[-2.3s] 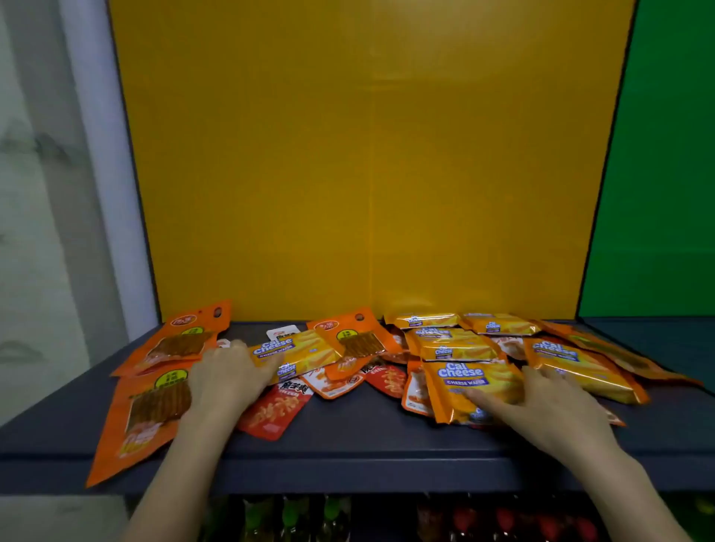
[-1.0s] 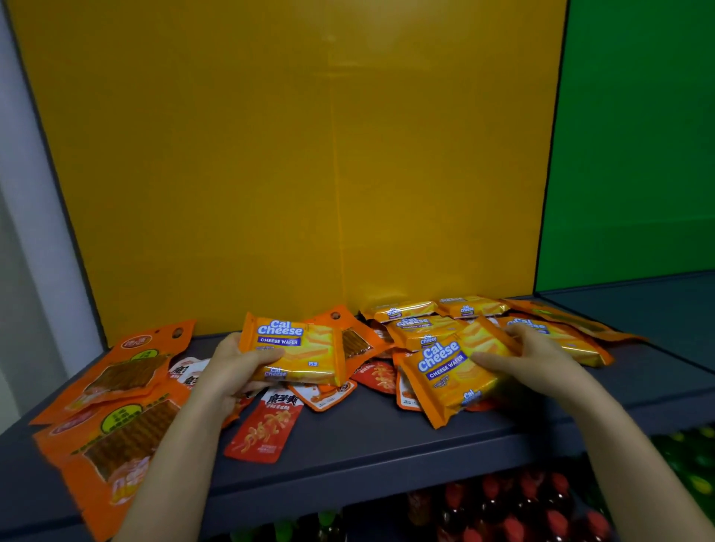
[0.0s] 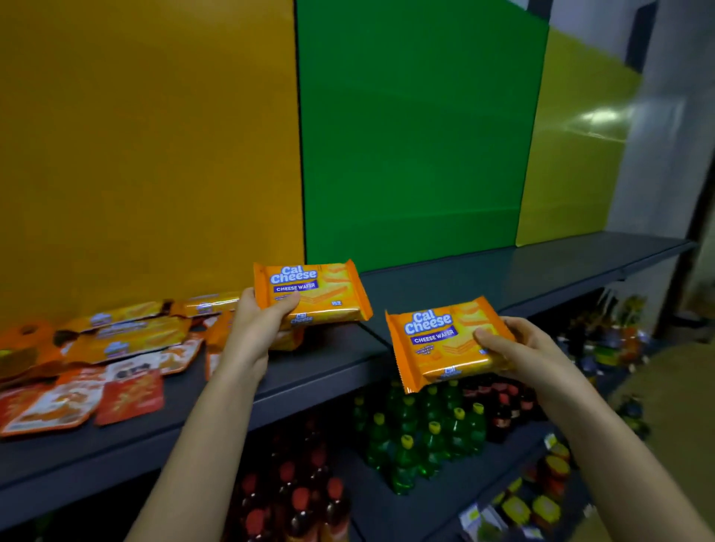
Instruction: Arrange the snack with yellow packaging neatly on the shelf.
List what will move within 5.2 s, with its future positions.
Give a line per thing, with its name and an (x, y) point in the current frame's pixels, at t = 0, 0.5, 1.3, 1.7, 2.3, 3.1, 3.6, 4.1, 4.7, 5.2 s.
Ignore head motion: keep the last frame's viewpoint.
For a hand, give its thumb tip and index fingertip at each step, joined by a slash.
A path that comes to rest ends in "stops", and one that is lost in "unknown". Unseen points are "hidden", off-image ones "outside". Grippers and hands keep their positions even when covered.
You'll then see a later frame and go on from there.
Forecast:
yellow Cal Cheese wafer pack: (312, 293) (388, 280) (362, 280) (357, 280) stops
yellow Cal Cheese wafer pack: (449, 341) (486, 313) (400, 304) (387, 303) (373, 300) (382, 294) stops
yellow Cal Cheese wafer pack: (115, 316) (115, 316) (115, 316) (115, 316) (115, 316) (115, 316) (115, 316) (126, 314) (116, 313) (104, 305)
left hand: (298, 289)/(282, 281) (387, 275)/(367, 272) (358, 278)/(353, 279) (354, 276)/(338, 282) (337, 266)/(326, 270) (202, 318)/(185, 323) (85, 296)/(63, 299) (110, 299)/(73, 329) (112, 302)/(66, 300) (100, 304)/(78, 304)
right hand: (474, 330)/(478, 318) (515, 298)/(514, 291) (424, 289)/(425, 283) (411, 298)/(406, 286) (400, 294)/(404, 286) (329, 283)/(321, 275) (243, 279)/(238, 273) (213, 291)/(247, 300) (207, 298)/(245, 305) (219, 295)/(246, 279)

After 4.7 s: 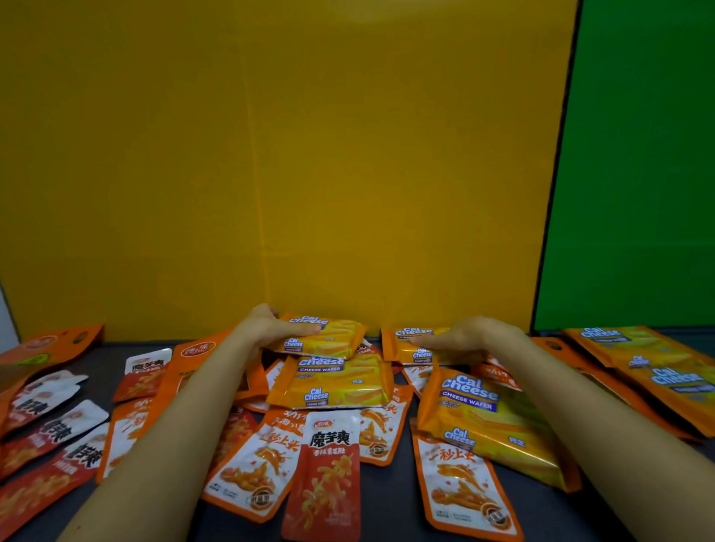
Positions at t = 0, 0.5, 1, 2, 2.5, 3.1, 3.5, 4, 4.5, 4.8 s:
yellow Cal Cheese wafer pack: (318, 335) (310, 329) (337, 277) outside outside outside stops
yellow Cal Cheese wafer pack: (419, 345) (420, 340) (504, 283) outside outside outside outside outside stops
left hand: (317, 326)/(281, 313) (307, 331)/(289, 322) (320, 272)/(317, 270) outside outside outside outside outside outside/(643, 540) outside
right hand: (411, 340)/(450, 353) (425, 338)/(454, 318) (513, 280)/(530, 272) outside outside outside outside outside outside (693, 497)/(650, 465)

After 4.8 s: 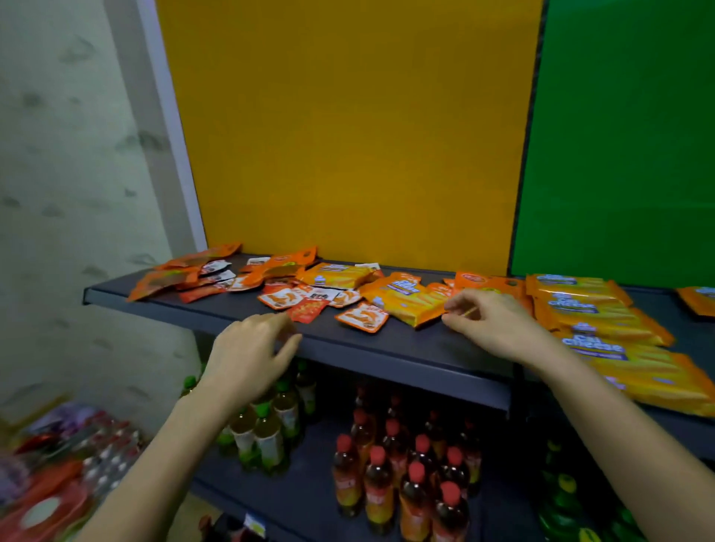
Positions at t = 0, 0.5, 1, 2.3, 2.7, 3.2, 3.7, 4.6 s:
yellow Cal Cheese wafer pack: (337, 275) (337, 275) (343, 276) (336, 267) (341, 247) (456, 260) outside outside
yellow Cal Cheese wafer pack: (406, 298) (406, 298) (392, 288) (393, 284) (398, 266) (575, 333) outside outside
left hand: (303, 327)/(296, 325) (294, 292)/(291, 290) (326, 260)/(305, 265) (328, 272)/(323, 262) (329, 244)/(330, 238) (434, 252)/(441, 247) outside/(714, 343) outside
right hand: (440, 314)/(440, 307) (403, 305)/(426, 301) (398, 282)/(436, 280) (389, 280)/(427, 281) (409, 266)/(416, 269) (602, 336)/(627, 341) outside outside

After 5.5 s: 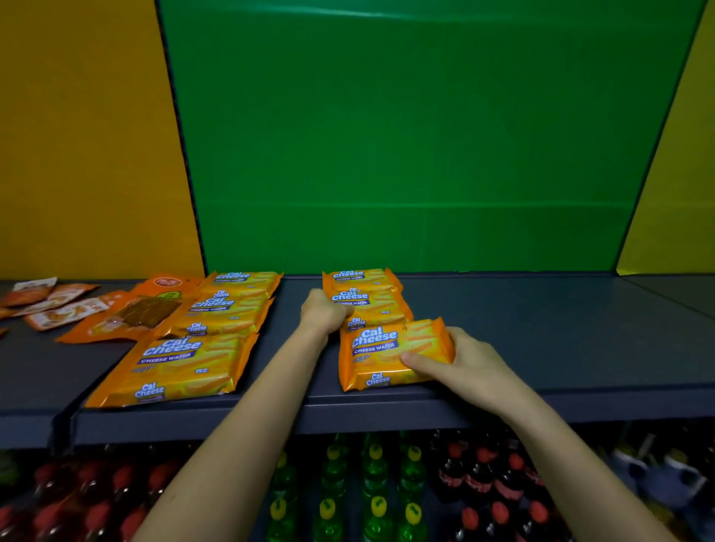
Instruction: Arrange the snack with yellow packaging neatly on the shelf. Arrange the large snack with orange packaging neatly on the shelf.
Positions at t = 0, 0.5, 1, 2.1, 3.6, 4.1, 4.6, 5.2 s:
yellow Cal Cheese wafer pack: (394, 353) (376, 351) (364, 348) stops
left hand: (355, 306)/(337, 303) (335, 298)/(325, 292) (218, 344)/(210, 347) unknown
right hand: (402, 350)/(423, 334) (387, 348)/(421, 335) (389, 311)/(385, 296) outside outside outside outside outside

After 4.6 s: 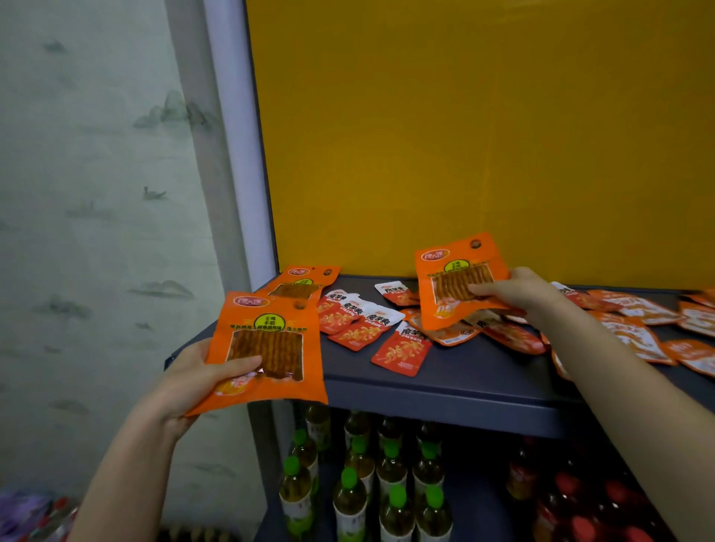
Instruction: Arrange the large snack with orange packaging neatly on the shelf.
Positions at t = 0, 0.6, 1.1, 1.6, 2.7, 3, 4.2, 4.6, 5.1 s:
large orange spicy strip pouch: (266, 351) (465, 295) outside outside outside outside outside stops
large orange spicy strip pouch: (461, 280) outside hidden hidden outside outside outside outside hidden
left hand: (274, 360)/(263, 342) (478, 305)/(466, 278) outside unknown
right hand: (466, 289)/(473, 282) outside unknown

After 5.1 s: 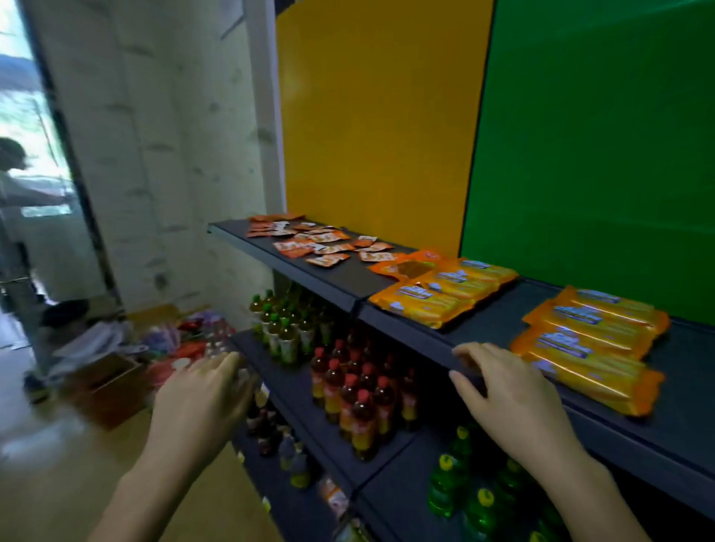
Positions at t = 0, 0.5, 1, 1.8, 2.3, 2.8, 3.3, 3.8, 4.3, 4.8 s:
large orange spicy strip pouch: (409, 265) (409, 265) (409, 265) (406, 263) (401, 267) hidden hidden hidden (324, 210) (312, 238)
large orange spicy strip pouch: (276, 217) (276, 217) (276, 217) (276, 217) (276, 217) (276, 217) (270, 209) (264, 200) (258, 192) (274, 201)
left hand: (252, 385)/(234, 387) (96, 383)/(82, 372) (167, 302)/(162, 296) (296, 240)/(297, 241) (293, 236)/(296, 240) unknown
right hand: (446, 362)/(445, 338) (260, 327)/(263, 313) (263, 276)/(267, 269) (387, 258)/(408, 266) (374, 262)/(423, 260) unknown

